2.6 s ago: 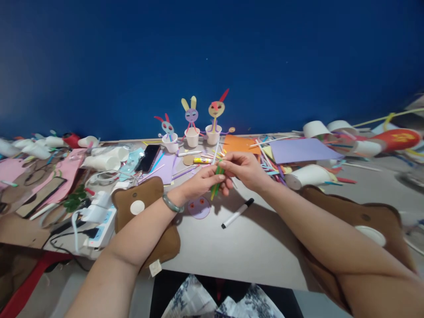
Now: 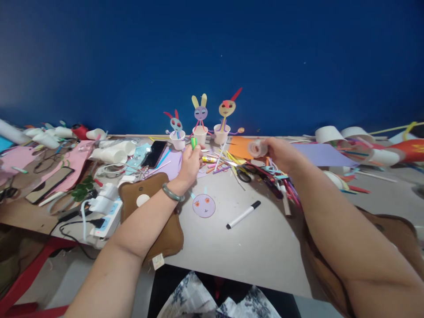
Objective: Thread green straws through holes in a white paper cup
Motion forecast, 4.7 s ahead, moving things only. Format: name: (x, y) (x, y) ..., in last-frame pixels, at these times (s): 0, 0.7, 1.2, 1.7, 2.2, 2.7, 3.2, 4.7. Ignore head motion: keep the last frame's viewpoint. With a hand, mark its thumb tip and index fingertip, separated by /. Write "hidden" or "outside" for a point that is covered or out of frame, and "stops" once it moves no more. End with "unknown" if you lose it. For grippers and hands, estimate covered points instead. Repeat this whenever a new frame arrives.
bunch of green and yellow straws: (194, 146) (207, 155) (208, 155) (208, 154) (215, 160) (210, 156) (211, 156) (216, 164)
roll of clear tape: (257, 148) (223, 161) (222, 163) (227, 175) (227, 172) (220, 172) (222, 174) (224, 179)
left hand: (199, 145)/(203, 148) (225, 154)/(218, 157) (222, 152)/(213, 162) (223, 152)/(210, 162) (227, 162)/(217, 167) (224, 159)/(212, 165) (222, 160)/(211, 165) (224, 164)/(216, 171)
right hand: (258, 141)/(254, 147) (230, 166)/(232, 167) (229, 171)/(231, 170) (229, 185)/(231, 176) (247, 168)/(249, 170) (247, 169)/(255, 171) unknown

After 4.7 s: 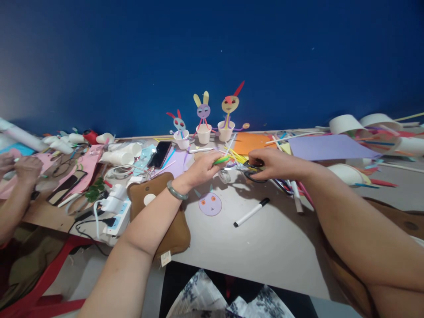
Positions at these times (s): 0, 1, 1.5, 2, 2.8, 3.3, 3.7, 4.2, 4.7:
bunch of green and yellow straws: (221, 162) (220, 161) (208, 151) (207, 151) (217, 157) (217, 158) (215, 155) stops
roll of clear tape: (226, 177) (223, 175) (215, 178) stops
black-handled scissors: (248, 170) (245, 170) (248, 157) (257, 161) hidden hidden hidden hidden hidden
left hand: (228, 162)/(221, 169) (225, 161)/(221, 166) (217, 152)/(213, 156) (223, 151)/(214, 157) (236, 158)/(226, 164) (239, 161)/(228, 164) (233, 160)/(225, 164) (233, 155)/(224, 163) (235, 155)/(228, 162)
right hand: (252, 175)/(258, 167) (250, 176)/(260, 169) (251, 163)/(260, 160) (256, 160)/(266, 158) (230, 160)/(233, 164) (233, 160)/(234, 165) (233, 164)/(227, 167) (232, 163)/(226, 162) (228, 161)/(230, 160)

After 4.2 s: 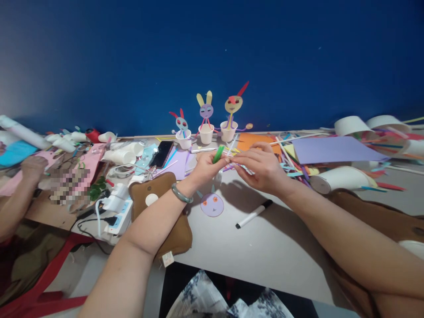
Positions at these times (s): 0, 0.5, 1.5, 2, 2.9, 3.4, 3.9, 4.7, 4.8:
bunch of green and yellow straws: (218, 155) (216, 155) (210, 158) (214, 164) (218, 159) (218, 158) stops
roll of clear tape: (217, 179) (217, 179) (217, 179) (224, 174) (237, 163) (237, 162) (237, 160) stops
left hand: (236, 156)/(227, 163) (239, 156)/(231, 163) (224, 164)/(215, 165) (224, 173)/(221, 170) (236, 174)/(230, 167) (236, 168)/(233, 166) (233, 162)/(234, 162) stops
right hand: (235, 164)/(229, 163) (231, 162)/(233, 161) (239, 171)/(237, 173) (231, 162)/(231, 141) (235, 162)/(232, 154) (240, 160)/(235, 158) (240, 159)/(237, 155) (241, 159)/(241, 154) (240, 159)/(241, 154)

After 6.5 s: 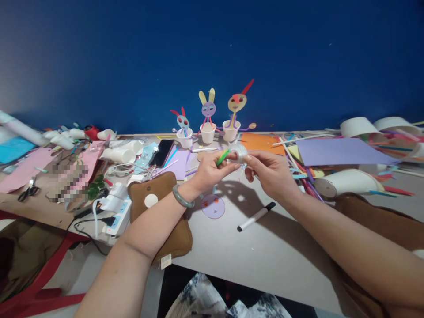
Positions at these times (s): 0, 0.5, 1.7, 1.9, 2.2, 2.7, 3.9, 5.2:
left hand: (244, 164)/(236, 161) (243, 157)/(229, 165) (244, 157)/(228, 168) (242, 156)/(227, 167) (240, 155)/(224, 168) (240, 153)/(223, 167) (243, 154)/(230, 164) (235, 158)/(229, 162)
right hand: (242, 157)/(238, 160) (235, 164)/(238, 162) (234, 164)/(242, 163) (234, 165)/(242, 163) (234, 165)/(241, 162) (235, 163)/(241, 162) (234, 165)/(241, 168) (235, 167)/(238, 168)

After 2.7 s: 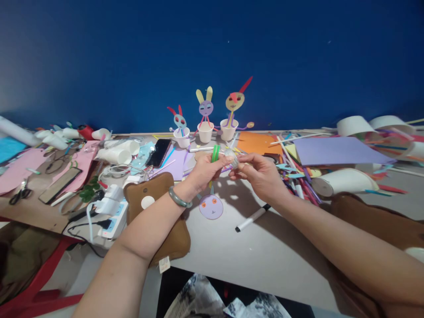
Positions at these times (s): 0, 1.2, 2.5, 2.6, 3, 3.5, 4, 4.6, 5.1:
roll of clear tape: (232, 160) (236, 159) (235, 159) (236, 157) (236, 156) (240, 162) (243, 159) (245, 161) (245, 164)
left hand: (238, 154)/(221, 168) (240, 155)/(227, 165) (233, 159)/(226, 163) (235, 155)/(223, 164) (237, 158)/(230, 161) (243, 164)/(236, 166) (242, 166)/(239, 163) (241, 171)/(243, 163) (246, 168)/(236, 166)
right hand: (232, 163)/(239, 162) (231, 166)/(238, 169) (232, 168)/(235, 169) (231, 168)/(235, 169) (242, 161)/(250, 148) (245, 160)/(237, 153) (243, 158)/(244, 152) (241, 161)/(252, 156) (242, 165)/(243, 159)

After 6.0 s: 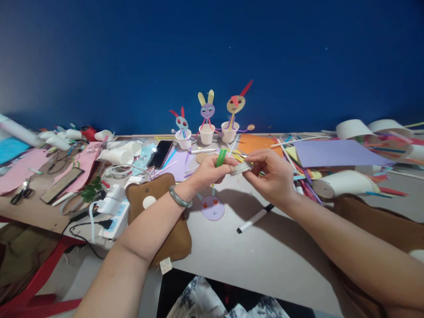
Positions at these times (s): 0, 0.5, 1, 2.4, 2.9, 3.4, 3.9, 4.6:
bunch of green and yellow straws: (221, 158) (222, 159) (222, 158) (224, 162) (225, 164) (232, 176) (233, 174) (229, 169)
roll of clear tape: (241, 168) (239, 169) (245, 160) (251, 179) (244, 167) (248, 174) (248, 175) (246, 171)
left hand: (235, 168)/(237, 166) (240, 167)/(232, 172) (244, 163)/(235, 167) (247, 177)/(245, 165) (249, 173)/(223, 173) (243, 179)/(243, 177) (246, 180)/(247, 177) (249, 179)/(243, 176)
right hand: (241, 166)/(245, 163) (242, 169)/(242, 170) (239, 161)/(248, 155) (240, 169)/(241, 173) (244, 157)/(247, 167) (242, 173)/(249, 172) stops

